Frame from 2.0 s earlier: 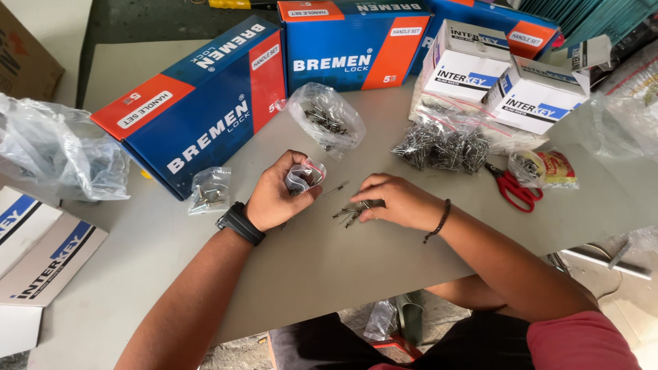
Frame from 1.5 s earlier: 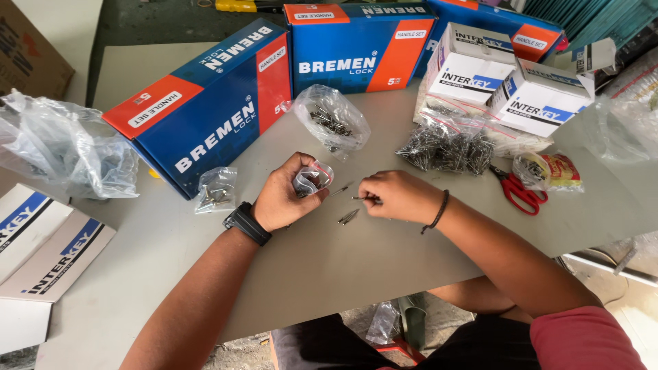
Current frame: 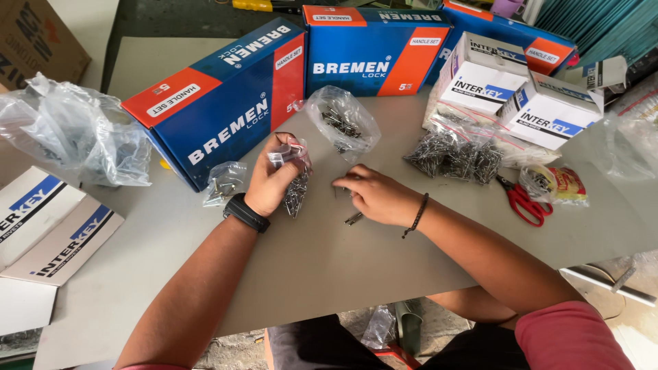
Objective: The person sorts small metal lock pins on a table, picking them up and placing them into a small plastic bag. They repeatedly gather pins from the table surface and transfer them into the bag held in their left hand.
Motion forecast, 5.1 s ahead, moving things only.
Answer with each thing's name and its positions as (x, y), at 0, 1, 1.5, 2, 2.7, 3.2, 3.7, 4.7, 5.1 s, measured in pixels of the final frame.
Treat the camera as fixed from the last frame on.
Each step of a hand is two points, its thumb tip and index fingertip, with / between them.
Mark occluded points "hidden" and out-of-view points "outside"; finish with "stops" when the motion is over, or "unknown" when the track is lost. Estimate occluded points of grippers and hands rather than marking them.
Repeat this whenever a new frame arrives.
small zip bag of metal pins: (293, 175) (301, 169) (313, 173) (307, 170) (318, 173) stops
small bunch of metal pins: (350, 206) (360, 206) (321, 152) hidden hidden hidden hidden hidden hidden
handful of metal pins: hidden hidden hidden hidden hidden hidden (337, 129) (339, 118) (345, 111)
left hand: (304, 161)/(300, 146) (324, 173)/(297, 136) (337, 185)/(300, 128) (331, 182)/(295, 127) (336, 187)/(309, 132) (338, 187)/(306, 128) (338, 187)/(308, 130) (337, 188)/(313, 134) (339, 188)/(316, 135)
right hand: (354, 193)/(332, 183) (367, 209)/(362, 194) (324, 155)/(317, 126) (362, 169)/(353, 147) (351, 207)/(355, 206) (334, 124)/(332, 118) (344, 150)/(327, 120) (340, 126)/(344, 132) (340, 100)/(350, 98)

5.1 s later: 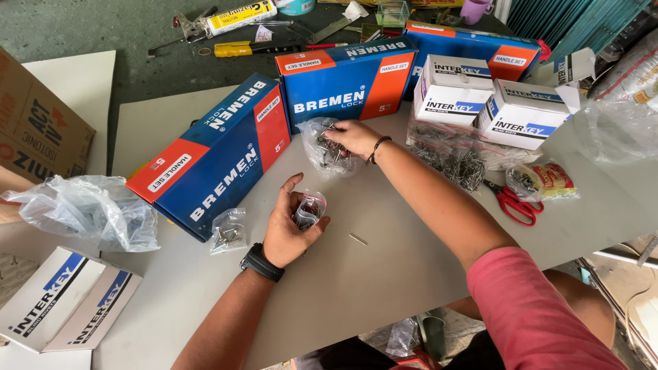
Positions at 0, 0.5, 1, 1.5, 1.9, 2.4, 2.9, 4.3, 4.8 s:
handful of metal pins: (329, 141) (372, 158) (365, 216) (368, 214) (359, 220) (356, 218) (351, 222) stops
left hand: (327, 221)/(300, 176) (325, 220)/(300, 176) (328, 221)/(301, 176) (331, 224)/(310, 183) (332, 224)/(319, 204) (328, 224)/(317, 206) (334, 226)/(314, 202) (330, 225)/(309, 200) (330, 222)/(310, 199)
right hand: (323, 132)/(332, 127) (357, 146)/(354, 150) (362, 208)/(356, 201) (388, 239)/(377, 204) (374, 226)/(371, 220) (374, 217)/(380, 215) (322, 202)/(317, 199) (329, 192)/(326, 188) (341, 191)/(334, 178)

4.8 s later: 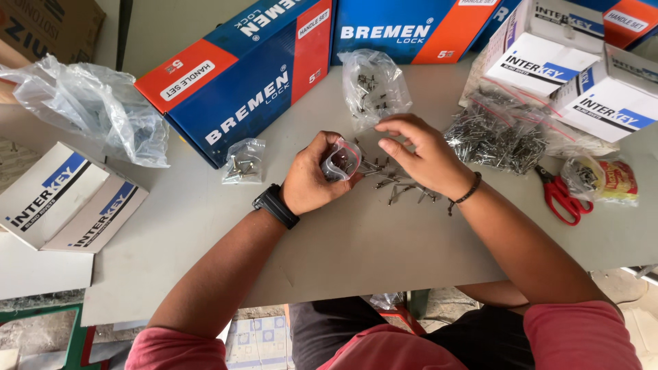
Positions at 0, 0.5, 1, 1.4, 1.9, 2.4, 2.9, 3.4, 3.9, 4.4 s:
small zip bag of metal pins: (341, 161) (350, 158) (353, 158) (352, 161) (349, 161) (356, 161) (355, 159) (349, 163) (347, 159) (387, 184)
handful of metal pins: (396, 183) (392, 179) (389, 176) (418, 179) (418, 179) (404, 172) (400, 172) (375, 185) (387, 177) (401, 181)
left hand: (362, 176)/(345, 144) (360, 172)/(346, 144) (360, 172)/(348, 146) (361, 172)/(347, 146) (361, 173)/(346, 146) (361, 177)/(350, 147) (360, 178)/(348, 146) (366, 181)/(352, 147) (356, 172)/(345, 145) (364, 192)/(380, 160)
right hand: (382, 142)/(377, 126) (370, 188)/(354, 172) (392, 185)/(394, 183) (387, 145)/(382, 139) (394, 143)/(383, 131) (403, 181)/(397, 163) (413, 161)/(409, 160) (358, 169)/(350, 151) (408, 153)/(406, 142) (366, 156)/(355, 141)

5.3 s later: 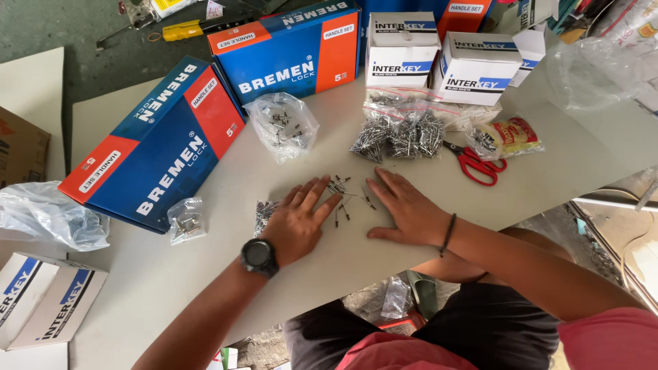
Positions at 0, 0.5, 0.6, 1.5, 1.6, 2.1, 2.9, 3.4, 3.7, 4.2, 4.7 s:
small zip bag of metal pins: (266, 216) (266, 216) (304, 211) (252, 197) (249, 199) (232, 206) (240, 202) (260, 198) (262, 199) (267, 199) (259, 201)
handful of metal pins: (342, 195) (336, 203) (334, 203) (342, 205) (341, 205) (330, 208) (330, 208) (330, 207) (336, 206) (332, 207) (325, 203)
left hand: (316, 220)/(340, 194) (305, 177)/(296, 130) (315, 222)/(289, 162) (288, 208)/(241, 165) (283, 206)/(231, 165) (284, 205)/(221, 168) (288, 207)/(223, 162) (296, 214)/(277, 189) stops
right hand: (368, 236)/(367, 180) (326, 228)/(320, 176) (323, 226)/(314, 180) (348, 207)/(342, 204) (347, 205)/(345, 203) (295, 175)/(285, 179) (296, 171)/(297, 165) (325, 191)/(313, 194) (354, 210)/(331, 203) (336, 206)/(345, 201) (284, 178)/(286, 173)

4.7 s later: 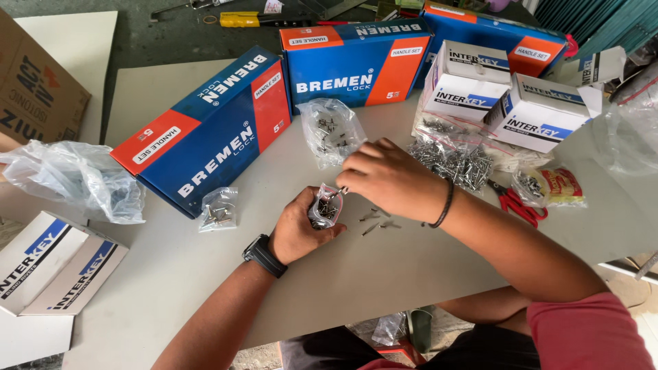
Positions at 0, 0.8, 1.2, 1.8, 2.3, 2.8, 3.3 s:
small zip bag of metal pins: (325, 208) (326, 206) (324, 207) (325, 206) (323, 207) (337, 202) (420, 213)
handful of metal pins: (376, 220) (375, 222) (364, 226) (365, 182) hidden hidden hidden
left hand: (343, 228)/(329, 198) (343, 225)/(330, 197) (342, 225)/(328, 199) (343, 226)/(328, 199) (343, 226)/(326, 195) (359, 225)/(316, 166) (417, 202)/(416, 203)
right hand: (346, 188)/(348, 183) (384, 239)/(379, 211) (364, 230)/(370, 225) (370, 190)/(364, 187) (336, 198)/(332, 185) (346, 213)/(350, 201) (439, 201)/(432, 195)

